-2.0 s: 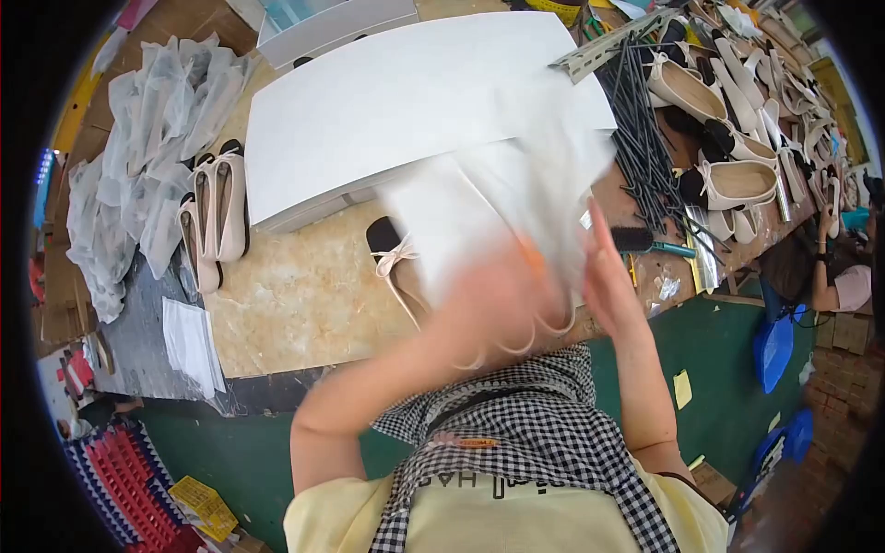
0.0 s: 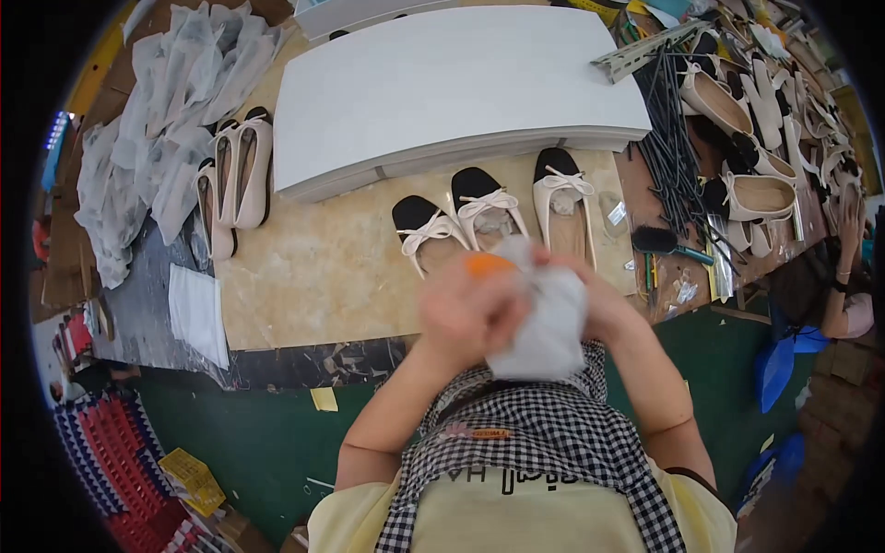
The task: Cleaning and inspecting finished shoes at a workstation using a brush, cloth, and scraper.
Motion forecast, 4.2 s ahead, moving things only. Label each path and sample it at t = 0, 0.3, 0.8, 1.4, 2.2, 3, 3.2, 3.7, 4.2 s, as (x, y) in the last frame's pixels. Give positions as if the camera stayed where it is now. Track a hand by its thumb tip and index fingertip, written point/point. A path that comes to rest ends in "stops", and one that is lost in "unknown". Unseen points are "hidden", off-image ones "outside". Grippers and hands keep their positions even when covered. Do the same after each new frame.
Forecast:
cream ballet flat with black toe: (434, 252) (434, 252) (443, 272) (446, 274) (433, 230) (429, 257) (400, 261) (501, 278) (465, 289)
teal-handled brush: (668, 245) (668, 245) (668, 245) (668, 245) (668, 245) (668, 245) (663, 246) (649, 155) (640, 185)
white tissue paper: (536, 311) (484, 218) (420, 247) (426, 229) (427, 187) hidden hidden hidden hidden
thin black plastic stick: hidden hidden hidden (680, 166) (470, 243) (425, 260) (398, 273) hidden hidden
left hand: (515, 284)/(507, 271) (460, 294)/(468, 279) (506, 340)/(492, 346) (408, 290)/(391, 258) (387, 259)/(440, 228) (395, 273)/(451, 261) (403, 293)/(411, 264) (500, 323)/(477, 263) (461, 331)/(450, 292)
right hand: (530, 282)/(514, 252) (489, 272)/(473, 237) (428, 246)/(423, 209) (668, 159)/(674, 156) (510, 300)/(496, 266) (553, 279)/(545, 245) (673, 257)/(676, 238) (634, 188)/(645, 189) (625, 206)/(636, 206)

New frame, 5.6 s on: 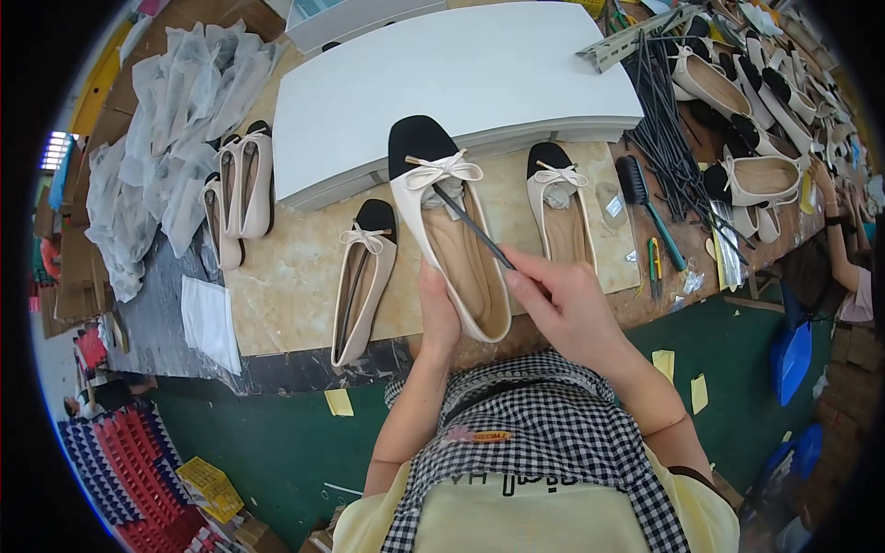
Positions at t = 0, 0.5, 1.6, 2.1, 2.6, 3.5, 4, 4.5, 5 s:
cream ballet flat with black toe: (362, 281) (362, 281) (362, 281) (362, 281) (362, 281) (248, 217) (213, 186) (196, 210) (196, 210)
cream ballet flat with black toe: (449, 232) (447, 213) (420, 267) (420, 267) (420, 267) (277, 236) (238, 175) (227, 202) (227, 202)
cream ballet flat with black toe: (561, 214) (561, 214) (482, 222) (483, 236) (511, 242) (306, 255) (267, 160) (258, 181) (258, 181)
cream ballet flat with black toe: (754, 180) (754, 180) (754, 180) (754, 180) (754, 180) (754, 180) (775, 189) (393, 300) (433, 264)
cream ballet flat with black toe: hidden hidden hidden hidden (762, 149) (784, 171) (789, 147) (489, 239) (489, 239)
cream ballet flat with black toe: (711, 84) (711, 84) (711, 84) (711, 84) (711, 84) (711, 84) (711, 84) (709, 84) (690, 206)
thin black plastic stick: (474, 228) (447, 224) (409, 277) (409, 277) (409, 277) hidden hidden hidden hidden
thin black plastic stick: hidden hidden (530, 242) (505, 221) (521, 254) hidden hidden hidden hidden
left hand: (424, 257)/(455, 234) (432, 277)/(473, 248) (454, 235)/(505, 230) (461, 255)/(493, 233) (490, 253)/(511, 243) (276, 266)/(262, 255) (279, 191)/(274, 167) (370, 306)/(353, 291) (420, 290)/(394, 258)
right hand: (516, 279)/(503, 252) (476, 272)/(476, 239) (563, 300)/(554, 256) (526, 265)/(521, 235) (559, 282)/(555, 255) (747, 171)/(750, 164) (790, 177)/(784, 157) (713, 112)/(712, 113) (749, 231)/(734, 215)

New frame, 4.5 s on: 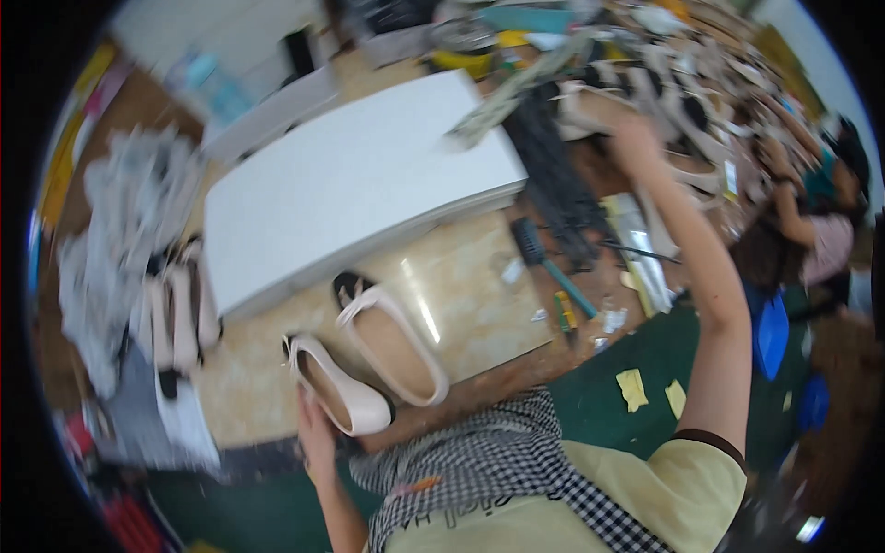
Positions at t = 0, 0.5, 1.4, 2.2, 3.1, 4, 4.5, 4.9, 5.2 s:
cream ballet flat with black toe: (336, 387) (359, 354) (377, 379) (351, 404) (356, 356) stops
cream ballet flat with black toe: (597, 112) (586, 250) (462, 329) (462, 329) (454, 317) (463, 324) (471, 316) (452, 304) (452, 304)
teal-handled brush: (549, 265) (549, 265) (558, 232) (501, 214) (575, 275) stops
white tissue paper: hidden hidden hidden hidden (338, 193) (504, 279) (439, 282) stops
white tissue paper: hidden hidden hidden hidden hidden hidden hidden (363, 181) (456, 317)
left hand: (315, 397)/(300, 384) (351, 379)/(326, 352) (358, 366)/(339, 344) (335, 386)/(338, 355) (323, 181)/(307, 151) (452, 339)/(452, 329) (489, 377)/(476, 371) (325, 191)/(311, 159) (459, 400)/(471, 370)
right hand: (605, 141)/(606, 141) (654, 258)/(636, 244) (564, 270)/(566, 247) (531, 245)/(523, 226) (498, 326)/(494, 298) (479, 306)/(490, 277) (435, 273)/(438, 248) (476, 313)/(476, 283) (478, 315)/(457, 301)

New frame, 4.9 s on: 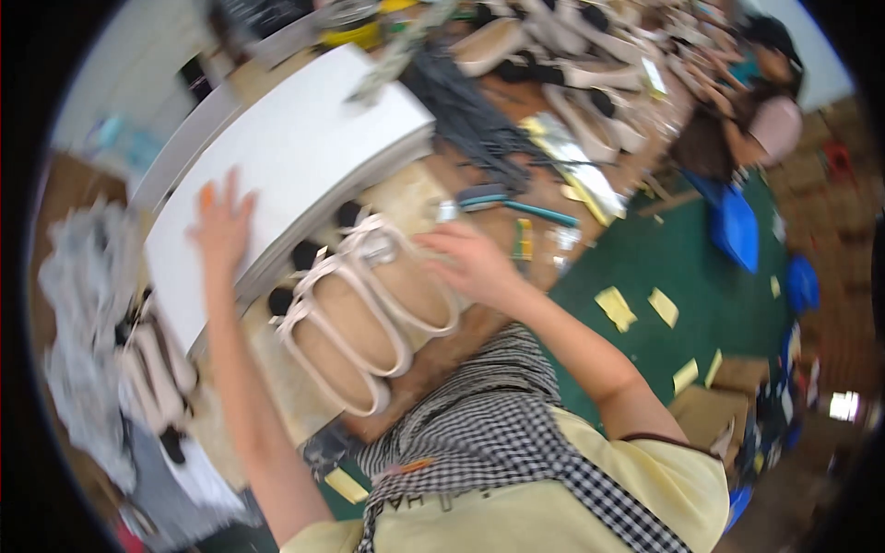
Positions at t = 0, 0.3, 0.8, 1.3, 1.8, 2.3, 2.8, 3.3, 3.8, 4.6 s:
cream ballet flat with black toe: (329, 353) (329, 353) (329, 353) (329, 353) (329, 353) (329, 353) (333, 349) (318, 346) (300, 372) (299, 311)
white tissue paper: (283, 173) (400, 268) (346, 257) (331, 286) stops
white tissue paper: hidden hidden hidden (269, 191) (257, 191) (323, 339) (317, 323) (296, 330) (290, 309) (281, 274)
thin black plastic stick: hidden hidden hidden hidden hidden hidden hidden hidden (512, 156) (320, 302)
left hand: (252, 195)/(231, 170) (430, 355)/(432, 320) (383, 335)/(382, 321) (443, 339)/(434, 344) (265, 193)/(249, 174) (301, 337)/(282, 313) (405, 374)/(396, 380) (367, 386)/(356, 379) (289, 384)/(307, 357) (282, 360)/(307, 315)
right hand: (427, 266)/(418, 236) (424, 263)/(402, 258) (378, 303)/(349, 272) (342, 277)/(321, 248) (402, 292)/(384, 254) (349, 343)/(315, 298) (324, 338)/(302, 331) (319, 302)/(298, 282) (517, 169)/(518, 163) (346, 350)/(334, 327)

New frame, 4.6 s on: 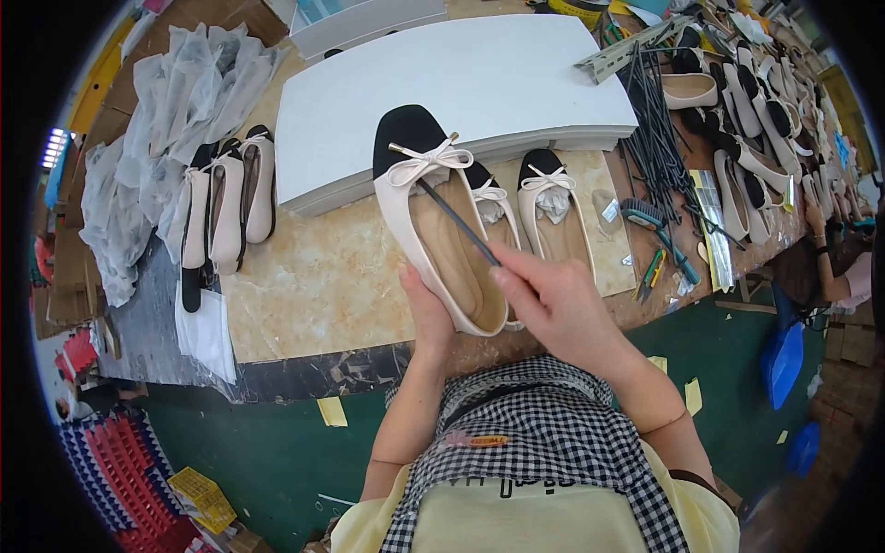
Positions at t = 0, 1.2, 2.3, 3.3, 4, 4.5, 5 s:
cream ballet flat with black toe: (440, 221) (357, 275) stops
cream ballet flat with black toe: (495, 228) (495, 228) (447, 239) (409, 282) stops
cream ballet flat with black toe: (556, 221) (556, 221) (556, 221) (498, 241) (466, 224) (482, 228) (511, 269)
white tissue paper: (552, 203) (552, 203) (552, 203) (496, 209) (463, 199) hidden hidden
white tissue paper: (489, 212) (489, 212) (435, 195) hidden hidden hidden hidden
thin black plastic stick: (460, 224) (350, 287) stops
thin black plastic stick: hidden (709, 212) (456, 226) (396, 296) stops
thin black plastic stick: hidden hidden hidden (680, 213) (493, 227) (488, 226) (506, 279)
left hand: (395, 259)/(437, 230) (426, 261)/(404, 231) (432, 286)/(464, 251) (474, 257)/(516, 251) (441, 250)/(465, 232) (460, 270)/(493, 248) (486, 289)/(481, 241)
right hand: (500, 279)/(491, 252) (724, 226)/(727, 219) (479, 272)/(477, 238) (673, 224)/(681, 222) (527, 278)/(512, 246) (503, 259)/(502, 234) outside

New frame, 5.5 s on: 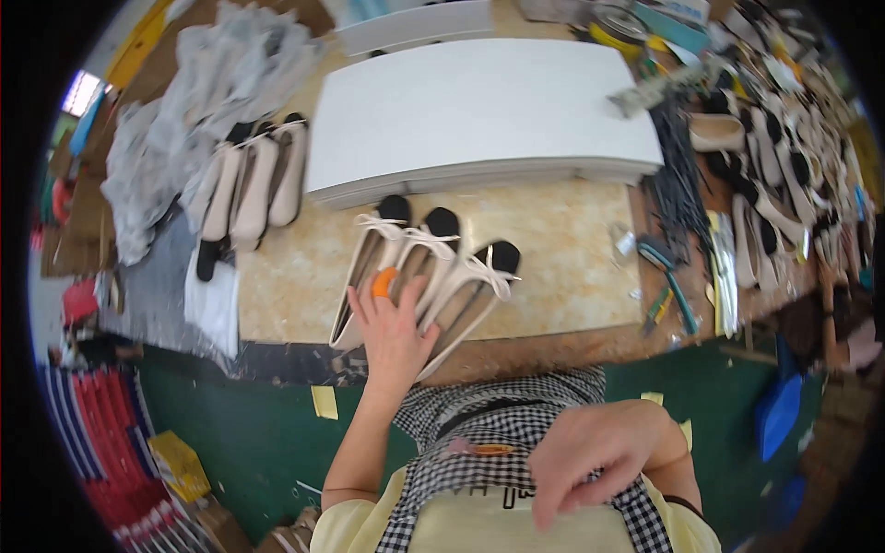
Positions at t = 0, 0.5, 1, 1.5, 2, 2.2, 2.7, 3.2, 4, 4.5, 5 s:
cream ballet flat with black toe: (368, 270) (368, 270) (368, 270) (368, 270) (368, 270) (368, 270) (368, 270) (363, 275) (172, 196) (177, 236) (177, 236)
cream ballet flat with black toe: (419, 270) (406, 285) (406, 285) (406, 285) (406, 285) (406, 285) (417, 272) (422, 272) (196, 176) (205, 193) (205, 193)
cream ballet flat with black toe: (467, 304) (485, 313) (527, 314) (536, 317) (530, 315) (516, 323) (478, 301) (467, 298) (220, 167) (219, 172) (506, 264)
teal-handled brush: (666, 276) (668, 257) (646, 248) (578, 294) (608, 271) (641, 248) (647, 219) (652, 232) stops
thin black plastic stick: (456, 315) (483, 331) (521, 332) (528, 350) (511, 352) (501, 355) (473, 315) (461, 307) hidden hidden hidden
left hand: (433, 321)/(427, 277) (484, 294)/(476, 228) (521, 283)/(506, 215) (542, 286)/(533, 234) (529, 293)/(534, 240) (521, 292)/(521, 238) (453, 306)/(418, 245) (442, 294)/(426, 272) (211, 165)/(199, 164) (275, 180)/(258, 172) (499, 326)/(494, 307)
right hand: (563, 503)/(530, 511) (674, 275)/(687, 258) (654, 265)/(654, 244) (606, 297)/(608, 258) (627, 290)/(630, 258) (644, 258)/(651, 232) (650, 258)/(660, 227) (562, 282)/(557, 259) (563, 282)/(558, 262) (563, 280)/(557, 261) (536, 249)/(545, 185)

